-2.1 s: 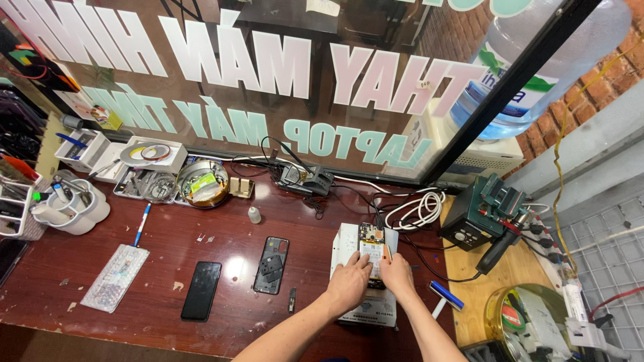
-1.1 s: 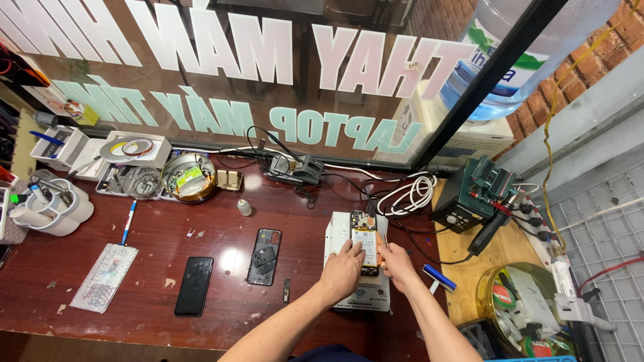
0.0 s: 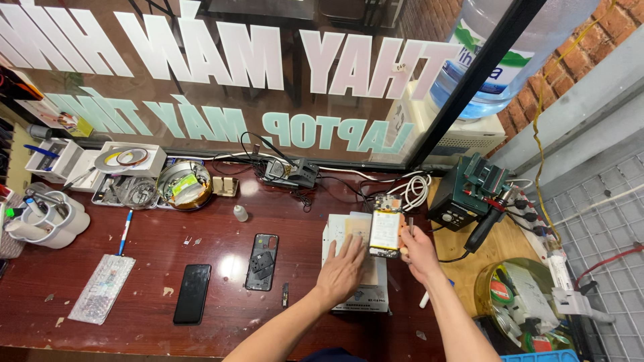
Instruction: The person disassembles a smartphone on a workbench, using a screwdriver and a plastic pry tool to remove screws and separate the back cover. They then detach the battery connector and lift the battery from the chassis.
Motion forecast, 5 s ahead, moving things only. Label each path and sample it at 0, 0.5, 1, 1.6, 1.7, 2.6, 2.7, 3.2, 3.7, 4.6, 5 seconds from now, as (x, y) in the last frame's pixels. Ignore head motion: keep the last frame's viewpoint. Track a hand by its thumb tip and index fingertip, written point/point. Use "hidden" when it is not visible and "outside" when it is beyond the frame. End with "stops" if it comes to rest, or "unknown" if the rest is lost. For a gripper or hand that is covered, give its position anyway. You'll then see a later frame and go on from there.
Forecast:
opened smartphone chassis: (385, 227) (399, 239) (350, 258) (350, 258) (349, 261) (338, 265) (341, 267) (340, 271) (342, 281) (340, 268) (333, 257)
white phone battery with yellow edges: (384, 230) (399, 243) hidden hidden hidden hidden hidden hidden hidden (360, 264) (384, 246)
thin flat pry tool: (411, 226) (425, 237) (405, 235) (377, 232) (370, 232) (395, 233) (376, 234) hidden hidden (389, 227) (420, 225)
left hand: (364, 265)/(366, 238) (368, 265)/(355, 236) (347, 233)/(366, 259) (351, 268)/(354, 239) (350, 268)/(354, 238) (339, 274)/(345, 244) (341, 276)/(348, 246) (348, 265)/(348, 241) (350, 274)/(357, 254) (344, 255)/(359, 248) (336, 235)/(350, 244)
right hand: (404, 230)/(401, 236) (418, 242)/(415, 249) (376, 249)/(367, 237) (365, 235)/(363, 245) (364, 235)/(359, 245) (388, 242)/(382, 239) (372, 241)/(366, 245) (345, 251)/(347, 262) (343, 256)/(349, 269) (372, 236)/(372, 248) (407, 226)/(402, 233)

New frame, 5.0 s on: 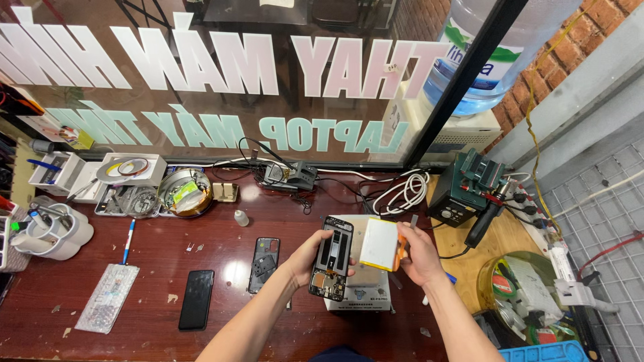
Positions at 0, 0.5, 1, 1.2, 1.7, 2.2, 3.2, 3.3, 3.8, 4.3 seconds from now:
opened smartphone chassis: (331, 258) (355, 263) (352, 276) (351, 270) (354, 269) (350, 269) (354, 258) (353, 259) (293, 240) (258, 261)
white phone battery with yellow edges: (380, 244) (394, 253) (363, 248) (359, 258) (348, 243) (346, 247) (341, 276) (341, 277) (286, 256) (257, 275)
blue roller with white handle: (447, 278) (447, 278) (447, 278) (447, 278) (447, 278) (447, 278) (447, 278) (447, 278) (447, 278) (430, 274)
thin flat pry tool: (414, 222) (430, 236) (401, 236) (383, 241) hidden hidden (397, 294) stops
left hand: (333, 236)/(348, 244) (355, 256)/(351, 237) (355, 248)/(359, 252) (350, 254)/(355, 258) (340, 247)/(339, 256) (334, 238)/(341, 243) (332, 268)/(335, 267) (334, 267)/(338, 265) (276, 254)/(279, 251) (253, 269)/(253, 269)
right hand: (401, 224)/(397, 231) (415, 234)/(410, 242) (385, 237)/(386, 247) (374, 242)/(371, 244) (357, 259)/(355, 259) (358, 262)/(351, 258) (388, 244)/(388, 242) (383, 242)/(384, 239) (378, 252)/(383, 239) (408, 286)/(416, 279)

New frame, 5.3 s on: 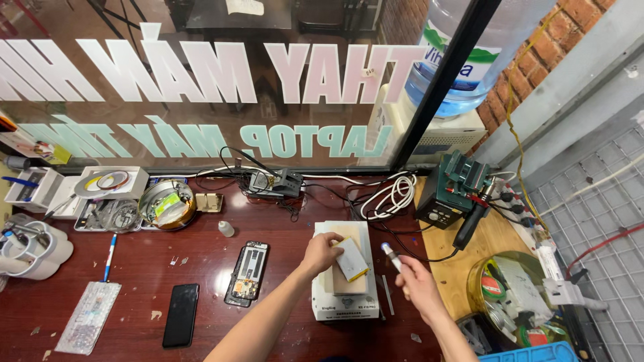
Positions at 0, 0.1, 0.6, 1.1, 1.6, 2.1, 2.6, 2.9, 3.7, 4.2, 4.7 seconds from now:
white phone battery with yellow edges: (350, 258) (352, 258) (348, 253) (347, 251) (347, 262) (345, 266) (346, 265) (349, 262) (355, 262) (349, 238) (354, 256)
blue roller with white handle: (392, 256) (380, 259) (348, 255) (346, 252) (342, 247) (344, 248) (343, 249) (350, 243) (407, 258) (410, 244) (377, 264)
left hand: (341, 251)/(342, 240) (337, 244)/(337, 233) (336, 250)/(337, 247) (334, 245)/(335, 243) (334, 246)/(328, 240) (334, 247)/(330, 245) (332, 248)/(328, 245) (329, 241)/(326, 242) (358, 264)/(349, 239) (340, 242)/(343, 239) (342, 256)/(328, 244)
right hand: (402, 267)/(397, 258) (389, 271)/(386, 262) (356, 265)/(355, 261) (353, 258)/(351, 256) (351, 252)/(348, 248) (351, 252)/(349, 249) (354, 258)/(354, 253) (359, 255)/(359, 242) (410, 268)/(414, 262) (413, 258)/(414, 248) (381, 272)/(380, 262)

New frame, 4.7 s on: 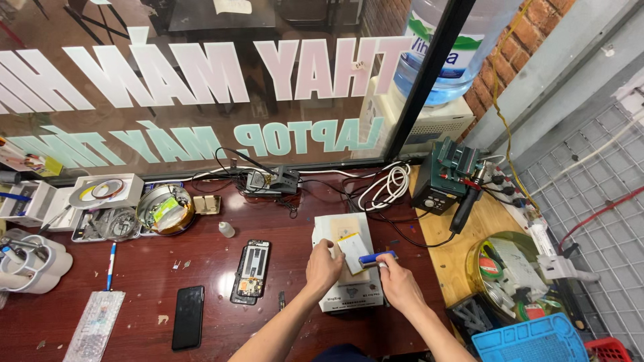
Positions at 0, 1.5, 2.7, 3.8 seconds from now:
blue roller with white handle: (378, 259) (364, 251) (361, 270) (351, 251)
left hand: (343, 255)/(329, 244) (350, 276)/(341, 266) (336, 248)/(341, 245) (333, 247)/(345, 242)
right hand: (383, 267)/(380, 257) (367, 266)/(364, 253) (362, 274)/(365, 274) (352, 262)/(352, 258)

